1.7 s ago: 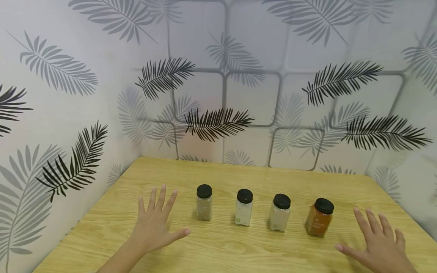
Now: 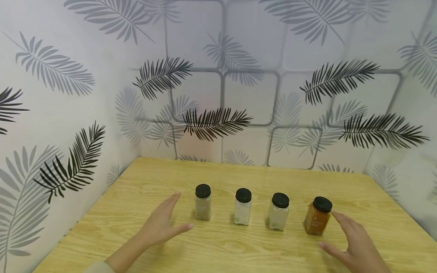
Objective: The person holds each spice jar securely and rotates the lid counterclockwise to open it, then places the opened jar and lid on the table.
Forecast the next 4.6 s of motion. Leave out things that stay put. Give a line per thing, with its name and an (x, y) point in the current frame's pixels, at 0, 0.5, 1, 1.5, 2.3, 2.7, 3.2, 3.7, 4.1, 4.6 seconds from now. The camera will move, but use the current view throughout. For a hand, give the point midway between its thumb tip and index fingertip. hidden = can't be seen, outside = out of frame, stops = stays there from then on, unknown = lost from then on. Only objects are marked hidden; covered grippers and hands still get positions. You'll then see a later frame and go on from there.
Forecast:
right hand: (316, 220) (308, 219) (292, 220) (276, 219) (251, 215) (240, 210) (228, 206) (218, 199) (210, 192) (204, 188)

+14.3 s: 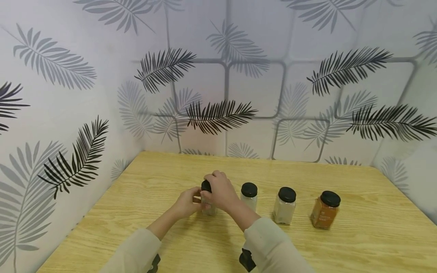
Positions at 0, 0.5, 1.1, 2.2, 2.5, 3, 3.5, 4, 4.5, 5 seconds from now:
black spice jar lid: (208, 186) (207, 186) (207, 185) (207, 186) (208, 185) (207, 186) (208, 185) (210, 186) (214, 189) (216, 201)
right hand: (205, 181) (204, 180) (205, 182) (204, 182) (203, 181) (204, 181) (205, 181) (205, 181) (210, 185) (212, 196)

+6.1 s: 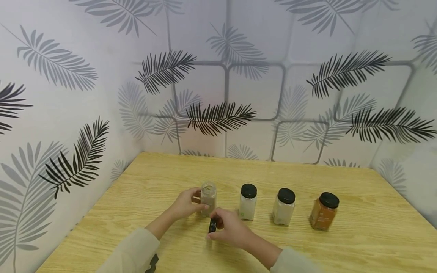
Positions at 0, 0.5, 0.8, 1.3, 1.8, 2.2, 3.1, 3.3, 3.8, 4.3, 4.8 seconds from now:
black spice jar lid: (213, 226) (208, 229) (207, 229) (206, 232) (208, 233) (208, 236) stops
left hand: (209, 194) (209, 194) (209, 194) (210, 194) (210, 194) (210, 194) (210, 194) (210, 194) (208, 193) (201, 197) (197, 204)
right hand: (210, 221) (206, 223) (205, 223) (205, 223) (207, 226) (208, 230) (207, 231) (207, 230) (209, 224) (219, 218) (227, 216)

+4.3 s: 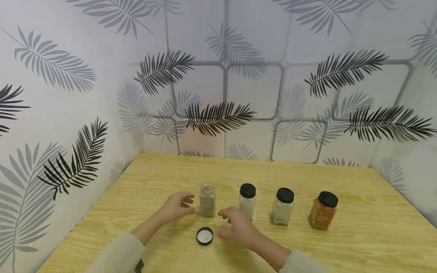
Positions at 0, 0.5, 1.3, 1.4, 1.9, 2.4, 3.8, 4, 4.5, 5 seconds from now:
left hand: (200, 197) (196, 204) (208, 207) (211, 207) (223, 207) (232, 204) (243, 197) stops
right hand: (218, 218) (227, 215) (245, 210) (248, 209) (256, 204) (257, 197) (243, 183) stops

